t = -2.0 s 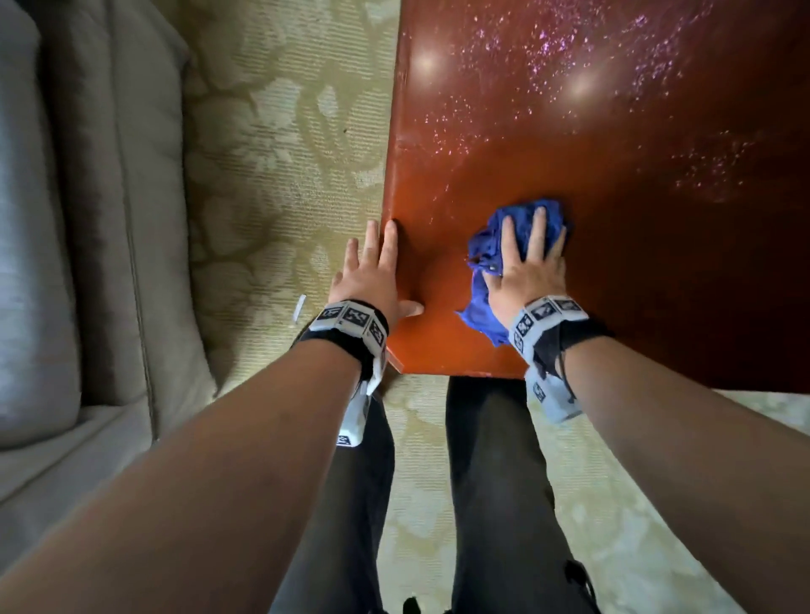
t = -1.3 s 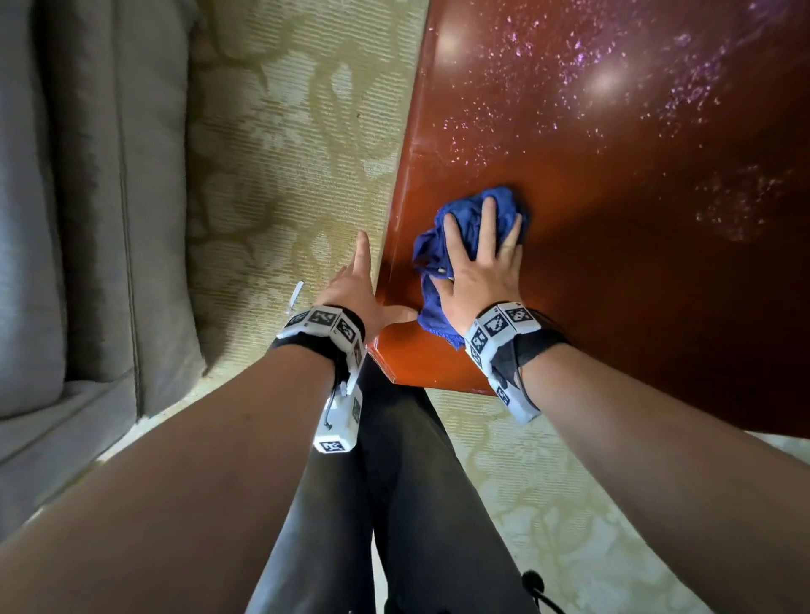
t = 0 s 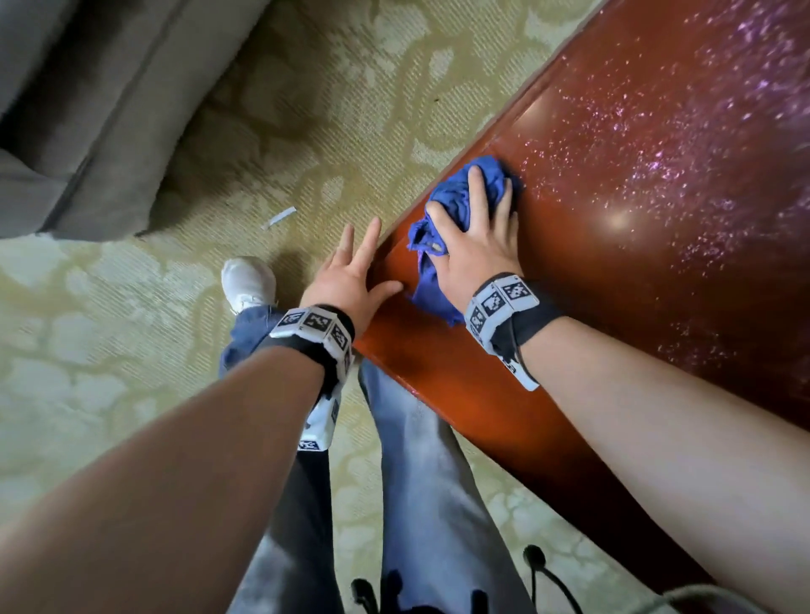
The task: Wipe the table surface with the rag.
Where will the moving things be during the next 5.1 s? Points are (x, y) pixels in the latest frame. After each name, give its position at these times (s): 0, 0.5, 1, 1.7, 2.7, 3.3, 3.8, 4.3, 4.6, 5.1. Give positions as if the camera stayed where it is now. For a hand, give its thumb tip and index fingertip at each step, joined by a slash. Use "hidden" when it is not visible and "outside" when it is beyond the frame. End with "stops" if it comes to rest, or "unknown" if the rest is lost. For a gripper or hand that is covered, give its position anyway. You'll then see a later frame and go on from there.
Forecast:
blue rag: (461, 228) (445, 221) (447, 234) (507, 286) (512, 345) (495, 400) (437, 361) (420, 351) (489, 408) (488, 407)
left hand: (400, 281)/(372, 214) (410, 292)/(382, 222) (397, 306)/(375, 222) (391, 307)/(400, 216) (433, 305)/(478, 218) (435, 318)/(483, 244) (435, 310)/(485, 241) (430, 284)/(484, 243) (423, 297)/(484, 261) (425, 306)/(493, 267)
right hand: (439, 251)/(433, 207) (421, 237)/(421, 208) (425, 258)/(420, 219) (484, 294)/(498, 245) (488, 345)/(532, 309) (481, 384)/(530, 396) (395, 333)/(448, 347) (381, 327)/(439, 337) (466, 392)/(511, 399) (459, 384)/(509, 394)

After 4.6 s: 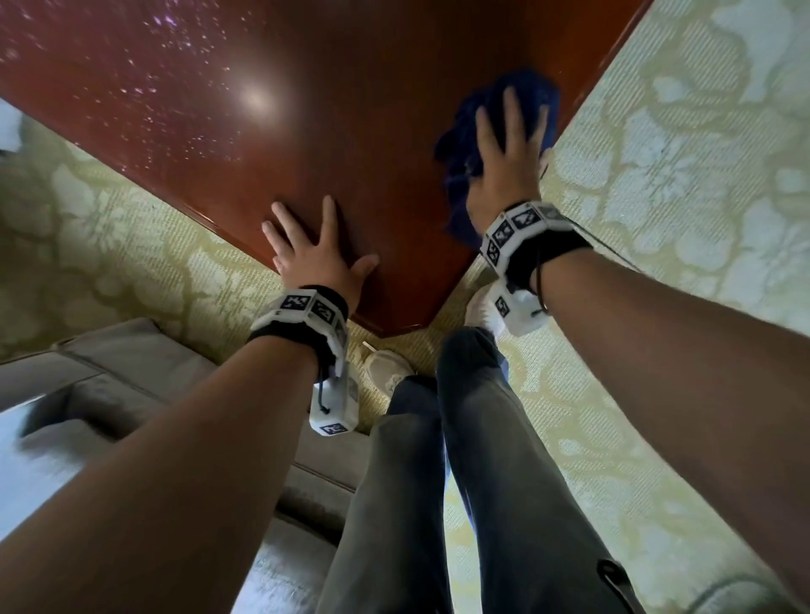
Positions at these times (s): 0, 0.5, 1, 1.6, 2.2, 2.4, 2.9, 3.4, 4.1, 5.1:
blue rag: (496, 142) (493, 146) (418, 269) (392, 232) (258, 184) (196, 139) (130, 103) (26, 42) (46, 68) (202, 103)
left hand: (373, 254)/(324, 195) (383, 250)/(328, 184) (352, 270)/(340, 205) (283, 265)/(296, 219) (157, 208)/(121, 164) (122, 182)/(70, 155) (4, 112)/outside outside outside outside
right hand: (478, 178)/(482, 113) (466, 191)/(473, 122) (391, 309)/(408, 249) (359, 239)/(382, 195) (238, 226)/(226, 171) (188, 188)/(152, 132) (136, 168)/(79, 110) (35, 107)/outside (28, 116)/(23, 56) (171, 104)/(219, 72)

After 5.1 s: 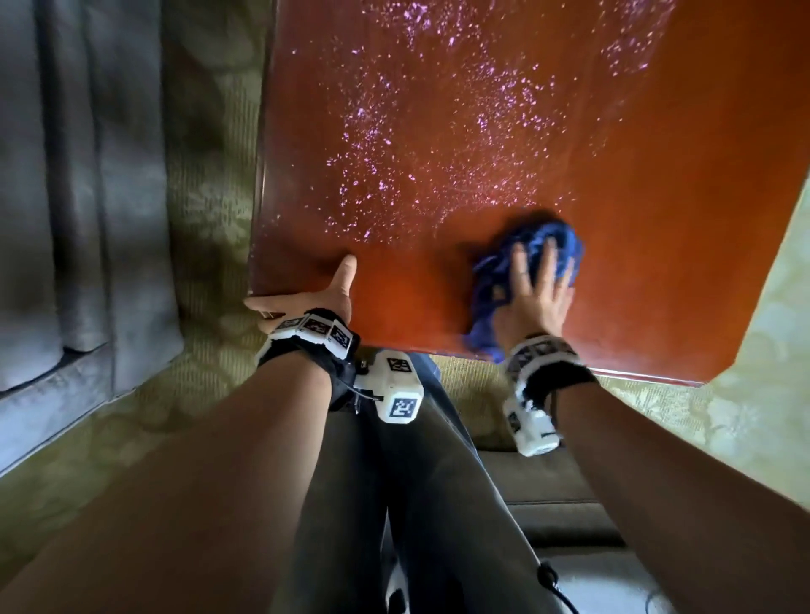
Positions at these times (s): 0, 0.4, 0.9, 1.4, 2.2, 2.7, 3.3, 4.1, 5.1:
blue rag: (523, 277) (463, 245) (488, 250) (452, 242) (468, 268) (529, 272) (565, 265) (650, 149) (591, 94)
left hand: (353, 254)/(247, 303) (355, 255)/(246, 301) (346, 261)/(244, 301) (341, 183)/(240, 133) (547, 133)/(569, 86) (659, 94)/(679, 80) (702, 33)/(760, 9) (703, 11)/(754, 2) outside
right hand: (496, 288)/(517, 245) (439, 270)/(439, 216) (456, 265)/(472, 214) (409, 259)/(434, 206) (429, 268)/(478, 234) (489, 248)/(546, 252) (541, 231)/(586, 261) (619, 102)/(674, 123) (558, 55)/(610, 71)

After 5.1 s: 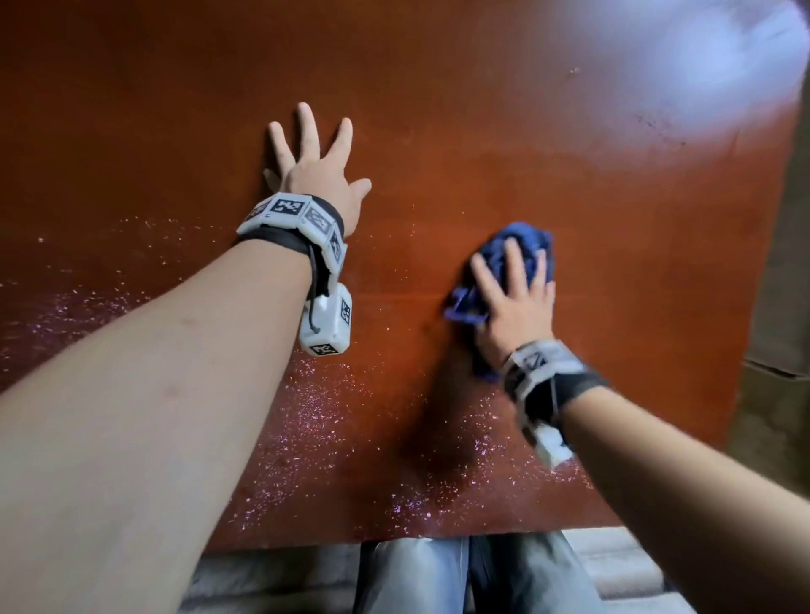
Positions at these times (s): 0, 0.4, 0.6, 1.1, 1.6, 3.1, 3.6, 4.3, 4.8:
blue rag: (504, 281) (435, 303) (517, 255) (516, 249) (546, 252) (633, 368) (703, 393) (713, 415) (724, 327)
left hand: (362, 180)/(345, 119) (359, 182)/(346, 123) (359, 182)/(346, 122) (362, 181)/(345, 121) (386, 178)/(340, 121) (556, 280)/(514, 234) (648, 302)/(616, 252) (684, 299)/(650, 246) (684, 302)/(650, 248)
right hand: (474, 319)/(472, 259) (417, 346)/(395, 293) (475, 286)/(491, 227) (481, 281)/(489, 222) (512, 277)/(524, 224) (611, 402)/(607, 352) (675, 423)/(679, 371) (716, 450)/(683, 407) (716, 362)/(699, 328)

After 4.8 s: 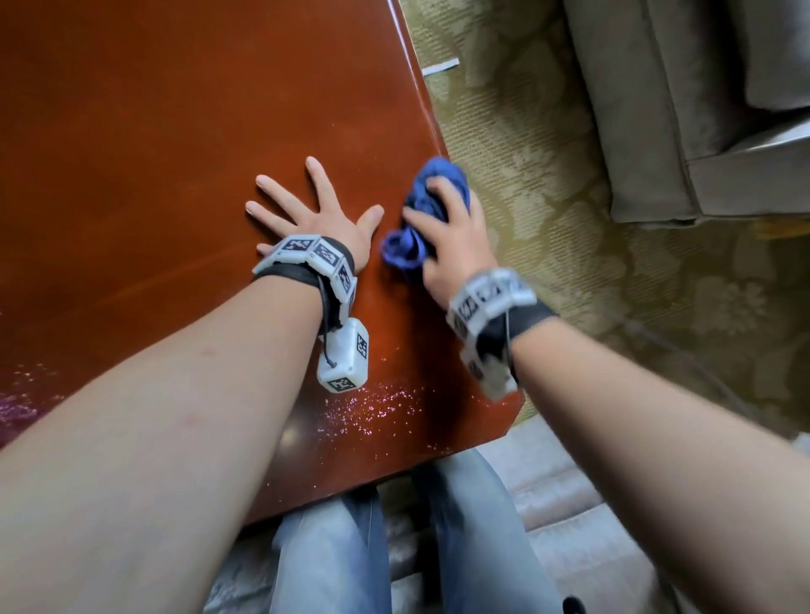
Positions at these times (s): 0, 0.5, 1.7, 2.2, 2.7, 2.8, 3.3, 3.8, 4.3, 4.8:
blue rag: (428, 213) (427, 164) (492, 378) (491, 386) (477, 413) (445, 364) (442, 361) (446, 378) (443, 384) (471, 403)
left hand: (379, 202)/(307, 160) (369, 189)/(284, 107) (386, 249)/(340, 198) (370, 284)/(350, 222) (352, 297)/(348, 236) (352, 297)/(350, 236) (338, 301)/(337, 240) (333, 309)/(332, 248) (323, 314)/(305, 241) (323, 313)/(294, 246)
right hand: (429, 256)/(411, 224) (423, 186)/(428, 128) (489, 407)/(490, 347) (481, 405)/(504, 351) (438, 391)/(485, 373) (403, 359)/(447, 330) (391, 374)/(424, 327) (404, 388)/(435, 342) (405, 397)/(440, 350) (442, 421)/(472, 369)

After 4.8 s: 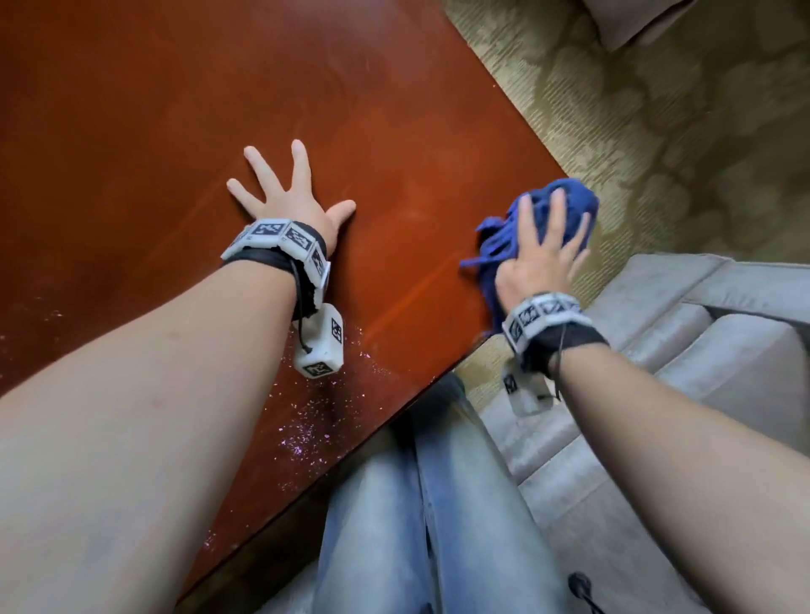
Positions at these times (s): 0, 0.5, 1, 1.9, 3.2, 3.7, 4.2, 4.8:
blue rag: (534, 235) (544, 233) (456, 239) (269, 315) (448, 325) (418, 336) (376, 368) (307, 426)
left hand: (351, 201)/(296, 142) (351, 202)/(297, 140) (275, 210)/(224, 145) (218, 226)/(159, 160) (320, 249)/(263, 189) (343, 255)/(287, 196) (329, 289)/(295, 222) (279, 317)/(264, 249)
right hand: (511, 266)/(521, 203) (528, 256)/(544, 197) (436, 271)/(442, 206) (247, 357)/(220, 301) (440, 364)/(429, 299) (416, 382)/(396, 322) (358, 412)/(342, 354) (281, 460)/(276, 400)

